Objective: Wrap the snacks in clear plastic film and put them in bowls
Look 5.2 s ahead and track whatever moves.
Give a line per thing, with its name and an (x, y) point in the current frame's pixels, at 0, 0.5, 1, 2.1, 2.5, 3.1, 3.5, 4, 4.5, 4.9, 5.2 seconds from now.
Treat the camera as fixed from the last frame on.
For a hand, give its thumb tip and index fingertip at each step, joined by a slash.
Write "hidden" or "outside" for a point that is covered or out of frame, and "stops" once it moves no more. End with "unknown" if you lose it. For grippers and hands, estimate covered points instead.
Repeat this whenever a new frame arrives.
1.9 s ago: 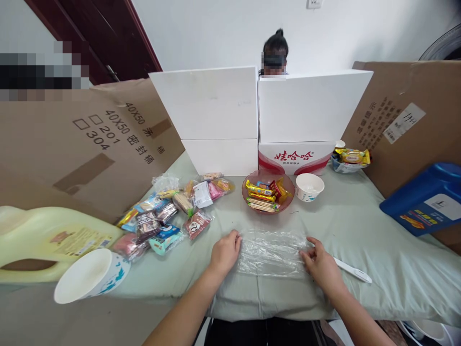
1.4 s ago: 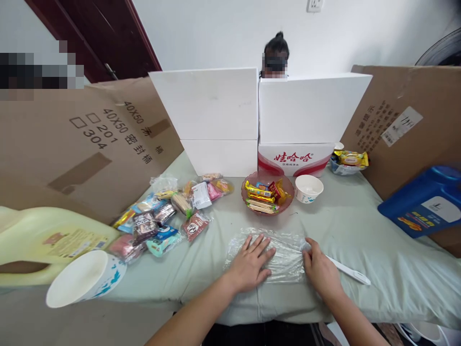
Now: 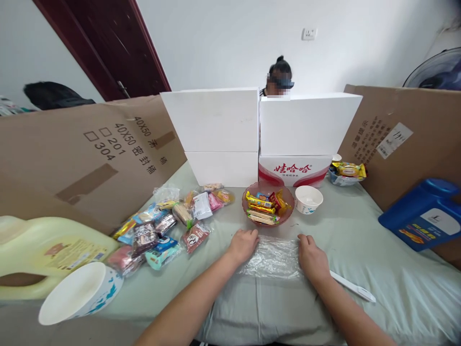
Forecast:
clear plastic film sheet: (274, 258) (279, 260) (274, 257) (270, 262) (270, 255) (268, 249) (269, 250) (269, 264) (284, 289) (274, 265) (271, 267)
left hand: (256, 238)/(256, 240) (262, 256)/(268, 245) (245, 234)/(251, 232) (229, 282)/(238, 281) (229, 252)/(234, 251) (231, 241)/(235, 239) (259, 255)/(259, 237) (263, 272)/(266, 264) (281, 306)/(293, 300) (264, 288)/(260, 257) (259, 268)/(265, 263)
right hand: (305, 246)/(298, 239) (308, 245)/(304, 243) (307, 243)/(304, 241) (307, 296)/(300, 287) (306, 261)/(303, 260) (299, 240)/(303, 241) (267, 264)/(269, 240) (291, 310)/(297, 271) (322, 344)/(316, 345) (274, 248)/(272, 251) (270, 249)/(268, 251)

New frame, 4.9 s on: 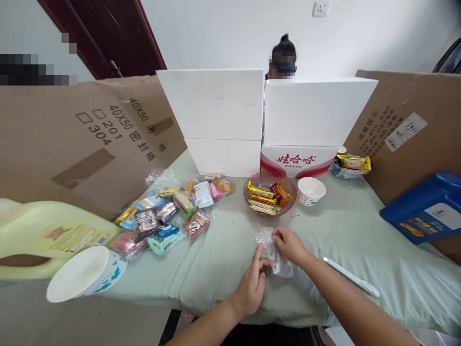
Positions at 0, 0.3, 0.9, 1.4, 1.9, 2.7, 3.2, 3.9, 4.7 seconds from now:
clear plastic film sheet: (274, 254) (272, 255) (277, 258) (277, 262) (276, 267) (273, 266) (270, 257) stops
left hand: (265, 275)/(261, 246) (260, 256)/(266, 251) (269, 256)/(276, 248) (269, 256)/(276, 247) (269, 262)/(278, 255) (268, 266)/(279, 250) (261, 258)/(274, 239) (262, 244)/(269, 243) (268, 266)/(273, 261)
right hand: (275, 238)/(272, 240) (271, 238)/(269, 240) (287, 272)/(282, 246) (278, 333)/(268, 312) (281, 306)/(269, 286) (274, 288)/(276, 288) (275, 250)/(275, 253) (274, 246)/(275, 251) (270, 258)/(267, 241)

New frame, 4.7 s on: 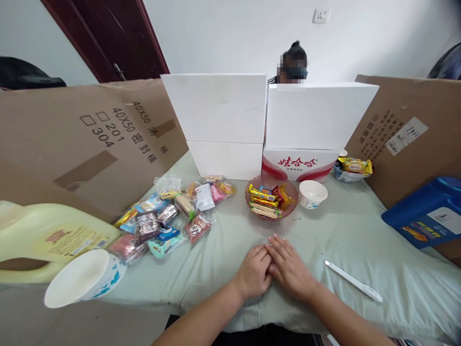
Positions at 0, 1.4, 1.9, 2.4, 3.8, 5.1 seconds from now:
clear plastic film wrapper: hidden hidden hidden (227, 214) (270, 262) (268, 276)
white snack packet: (204, 197) (204, 197) (202, 192) (235, 213) (272, 260) (269, 254)
pink snack packet: (217, 194) (217, 194) (217, 194) (217, 200) (222, 202) (222, 202)
left hand: (270, 270)/(275, 265) (250, 248)/(255, 243) (213, 202)/(213, 191) (223, 208)/(224, 205) (260, 282)/(260, 271) (273, 267)/(278, 261)
right hand: (273, 262)/(269, 245) (311, 197)/(310, 195) unknown

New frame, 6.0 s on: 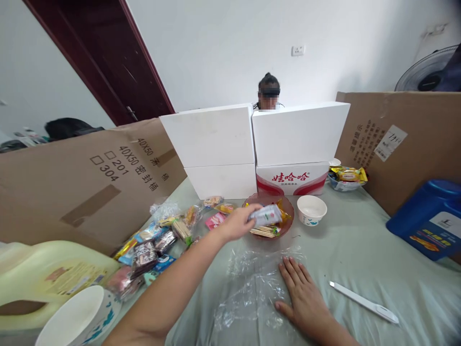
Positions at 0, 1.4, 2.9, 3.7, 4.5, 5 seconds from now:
clear plastic film wrapper: (258, 291) hidden (261, 309) (271, 306) (274, 299) (269, 296)
white snack packet: (266, 215) (258, 211) (255, 214) stops
left hand: (253, 220)/(264, 210) (272, 216)/(270, 206) (240, 260)/(232, 245) (224, 319)/(227, 326) (267, 314)/(273, 295) (265, 315)/(266, 277)

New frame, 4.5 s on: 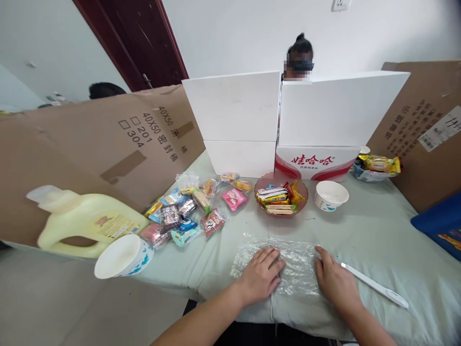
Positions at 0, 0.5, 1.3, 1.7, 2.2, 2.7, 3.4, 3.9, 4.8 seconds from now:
clear plastic film wrapper: (285, 268) (281, 265) (284, 261) (281, 256) (280, 256) (295, 278) (297, 266) (292, 266) (293, 262)
left hand: (278, 278)/(285, 264) (276, 279)/(279, 249) (238, 266)/(244, 270) (245, 239)/(248, 234) (280, 262)/(278, 240) (291, 282)/(295, 275) (288, 303)/(300, 281) (289, 294)/(296, 293) (285, 256)/(293, 258)
right hand: (319, 259)/(316, 250) (287, 277)/(288, 249) (332, 293)/(322, 288) (319, 257)/(317, 251) (279, 287)/(282, 253) (335, 328)/(321, 318) (289, 244)/(287, 246) (287, 241)/(287, 242) (303, 268)/(300, 259)

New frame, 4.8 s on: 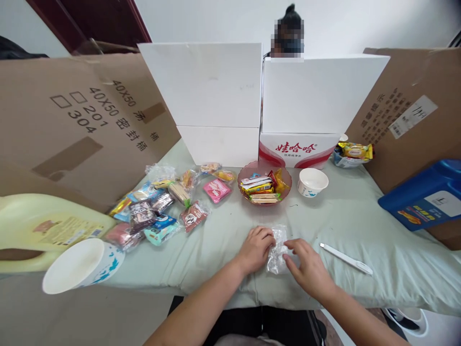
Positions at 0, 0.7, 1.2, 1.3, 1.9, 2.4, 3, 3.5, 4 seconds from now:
clear plastic film wrapper: (277, 249) (282, 251) (283, 253) (282, 254) (284, 253) (287, 251) (283, 251) (315, 177) hidden
left hand: (270, 244)/(278, 245) (276, 250)/(283, 241) (277, 255)/(285, 243) (277, 257)/(285, 244) (276, 258)/(281, 255) (286, 268)/(286, 268) (271, 257)/(275, 258) (270, 248)/(273, 252) (261, 243)/(265, 241)
right hand: (287, 253)/(284, 245) (285, 272)/(279, 255) (289, 298)/(280, 278) (286, 290)/(279, 273) (293, 250)/(289, 247) (295, 245)/(294, 235) (279, 270)/(279, 243) (317, 184)/(312, 182) (310, 163)/(310, 163)

